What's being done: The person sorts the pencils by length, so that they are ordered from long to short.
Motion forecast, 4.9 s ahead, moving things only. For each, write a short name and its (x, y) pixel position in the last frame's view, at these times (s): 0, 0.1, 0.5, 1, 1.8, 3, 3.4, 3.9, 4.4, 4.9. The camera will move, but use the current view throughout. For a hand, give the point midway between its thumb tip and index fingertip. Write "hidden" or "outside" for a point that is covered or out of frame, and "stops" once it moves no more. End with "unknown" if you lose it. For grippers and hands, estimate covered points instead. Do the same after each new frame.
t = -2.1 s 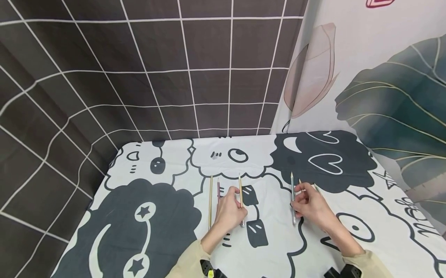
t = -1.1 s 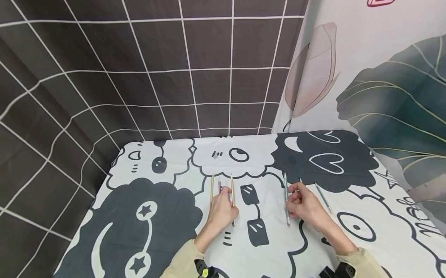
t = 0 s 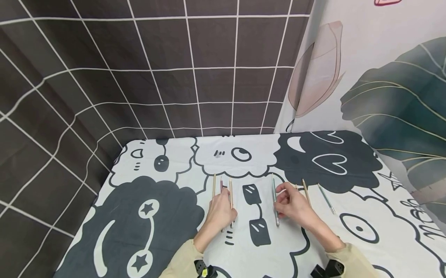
long teal pencil: (275, 202) (272, 203) (267, 202) (267, 203) (245, 204) (236, 206) stops
right hand: (279, 201) (276, 201) (272, 202) (270, 202) (251, 203) (243, 205) (242, 206) stops

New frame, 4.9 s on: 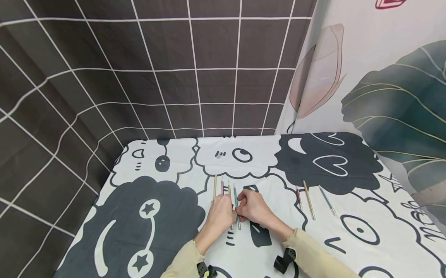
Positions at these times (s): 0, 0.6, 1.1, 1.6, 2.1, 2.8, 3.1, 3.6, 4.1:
left hand: (233, 211) (232, 209) (237, 204) (248, 200) (259, 198) (272, 198) (277, 199) (283, 201) (292, 204)
right hand: (241, 207) (242, 205) (251, 201) (262, 198) (271, 196) (288, 196) (293, 196) (303, 197) (310, 197)

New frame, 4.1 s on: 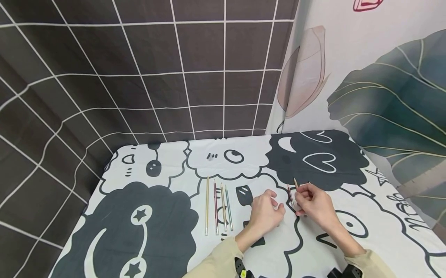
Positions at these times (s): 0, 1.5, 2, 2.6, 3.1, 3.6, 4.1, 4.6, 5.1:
shorter yellow pencil: (296, 183) (296, 183) (296, 183) (296, 183) (307, 194) (307, 193) (306, 192) (303, 190) (303, 189)
short teal pencil: (315, 191) (315, 191) (315, 191) (315, 191) (315, 191) (315, 191) (325, 193) (321, 193) (321, 192)
left hand: (283, 202) (300, 204) (306, 203) (306, 202) (309, 204) (308, 203) (309, 202) (308, 205) (307, 206)
right hand: (301, 194) (314, 196) (317, 197) (319, 198) (322, 198) (328, 196) (331, 196) (329, 198) (326, 199)

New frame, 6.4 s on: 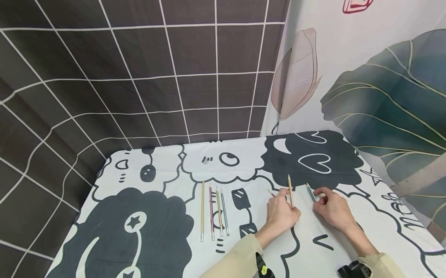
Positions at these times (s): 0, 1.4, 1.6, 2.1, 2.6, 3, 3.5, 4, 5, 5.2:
shorter yellow pencil: (291, 195) (267, 197) (264, 198) (256, 199) (250, 202) (243, 205) (238, 207) (234, 206) stops
short teal pencil: (314, 198) (301, 198) (301, 198) (300, 197) (298, 197) (297, 197) (295, 197) (293, 197) (284, 198) (278, 202)
left hand: (296, 202) (271, 204) (268, 205) (261, 206) (253, 208) (247, 213) (243, 217) (241, 220) (237, 220) (237, 219)
right hand: (321, 201) (308, 200) (308, 200) (306, 199) (304, 199) (303, 199) (301, 198) (299, 197) (291, 200) (284, 202)

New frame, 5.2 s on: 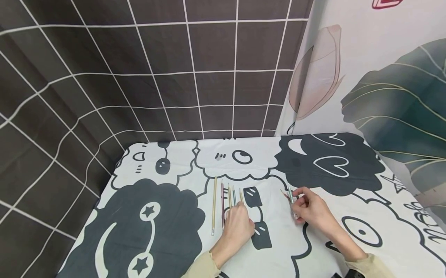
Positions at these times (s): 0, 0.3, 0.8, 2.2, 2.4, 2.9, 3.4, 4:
short teal pencil: (292, 202) (278, 205) (264, 206) (251, 206) stops
right hand: (297, 204) (284, 208) (270, 210) (258, 213) (257, 212) (257, 212) (258, 212) (293, 198)

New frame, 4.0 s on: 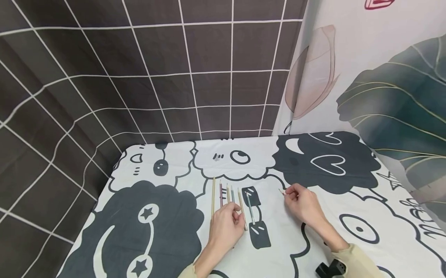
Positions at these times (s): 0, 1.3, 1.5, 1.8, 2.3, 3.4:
short red pencil: (285, 195) (286, 200) (282, 200) (275, 201) (266, 204) (255, 209)
left hand: (244, 214) (236, 212) stops
right hand: (291, 197) (294, 202) (290, 204) (284, 205) (276, 206) (264, 209)

